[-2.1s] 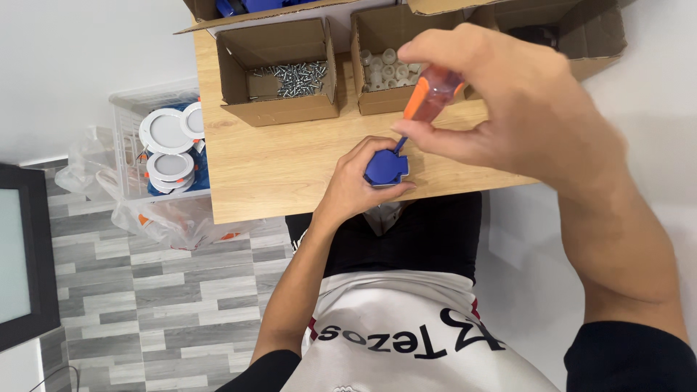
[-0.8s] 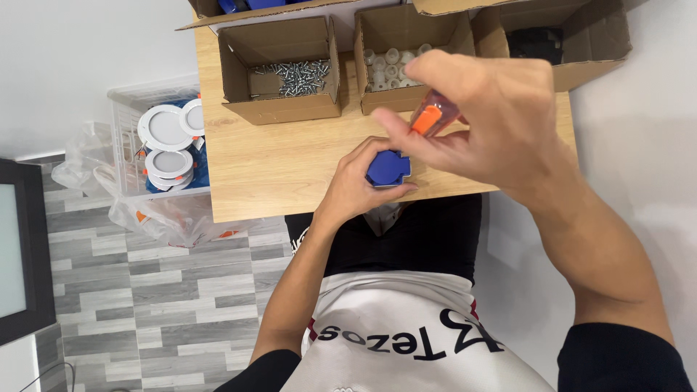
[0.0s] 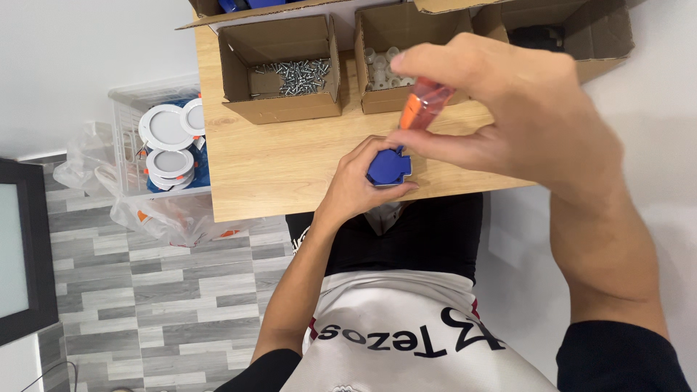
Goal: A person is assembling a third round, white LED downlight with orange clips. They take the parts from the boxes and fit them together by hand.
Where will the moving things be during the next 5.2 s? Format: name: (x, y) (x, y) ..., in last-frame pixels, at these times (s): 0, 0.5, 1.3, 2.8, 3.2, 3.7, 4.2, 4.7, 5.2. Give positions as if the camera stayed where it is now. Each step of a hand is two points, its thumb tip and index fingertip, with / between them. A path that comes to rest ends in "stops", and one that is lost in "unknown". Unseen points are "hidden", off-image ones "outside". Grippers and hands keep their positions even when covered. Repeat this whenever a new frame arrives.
orange-handled screwdriver: (419, 110) (410, 105) (418, 120) (338, 58) (357, 56) (469, 131) (487, 144) stops
small silver screw: hidden hidden hidden hidden (272, 59) (331, 124) (359, 138) stops
left hand: (417, 187)/(399, 149) (417, 187)/(401, 149) (414, 188)/(400, 151) (412, 191)/(394, 147) (412, 196)/(392, 145) (350, 144)/(341, 117) (364, 143)/(365, 127) (365, 144)/(371, 133) (366, 144)/(373, 134)
right hand: (393, 124)/(399, 73) (388, 117)/(386, 62) (384, 109)/(410, 75) (335, 63)/(361, 51) (356, 62)/(399, 48) (500, 131)/(573, 126) (509, 144)/(577, 141) (515, 150)/(583, 144) (517, 153)/(588, 143)

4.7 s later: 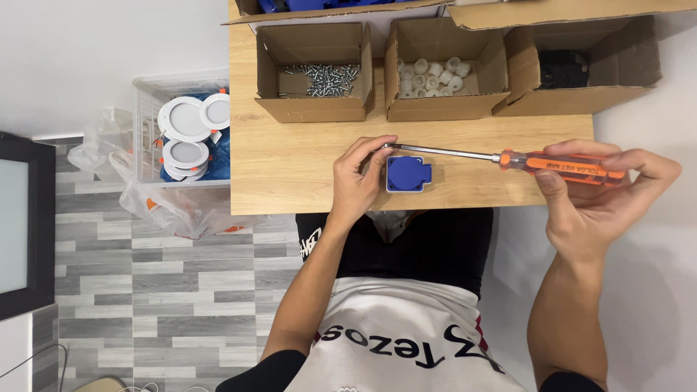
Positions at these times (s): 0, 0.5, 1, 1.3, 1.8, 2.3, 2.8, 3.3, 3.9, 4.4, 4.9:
orange-handled screwdriver: (516, 160) (518, 161) (511, 158) (534, 139) (534, 163) (499, 153) (508, 141) (495, 144) (488, 155) (490, 151) (492, 149)
small silver screw: (388, 145) (390, 146) (394, 150) (399, 149) (440, 189) (439, 178) stops
left hand: (389, 149)/(395, 139) (390, 149)/(398, 140) (391, 152)/(399, 144) (391, 156)/(398, 129) (416, 205)/(432, 169) (430, 212)/(433, 166) stops
right hand: (543, 165)/(613, 164) (545, 168)/(618, 164) (530, 168)/(572, 151) (556, 148)/(658, 100) (544, 160)/(633, 96) (513, 163)/(551, 88) (466, 124)/(537, 83) (502, 158)/(517, 78) (435, 144)/(497, 104) (500, 165)/(509, 98) (449, 133)/(502, 94)

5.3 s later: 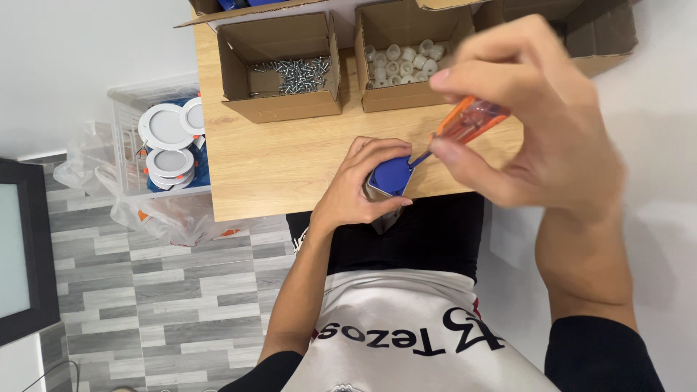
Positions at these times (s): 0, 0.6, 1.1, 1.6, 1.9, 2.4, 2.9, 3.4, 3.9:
orange-handled screwdriver: (457, 128) (455, 140) (447, 146) (461, 143) (455, 151) (451, 160) (450, 127) (445, 136) (436, 142)
right hand: (433, 139)/(444, 80) (408, 148)/(453, 89) (456, 159)/(435, 94) (412, 148)/(456, 78) (393, 163)/(457, 90) (480, 160)/(441, 137) (410, 130)/(454, 82) (446, 146)/(442, 100) (430, 152)/(463, 93)

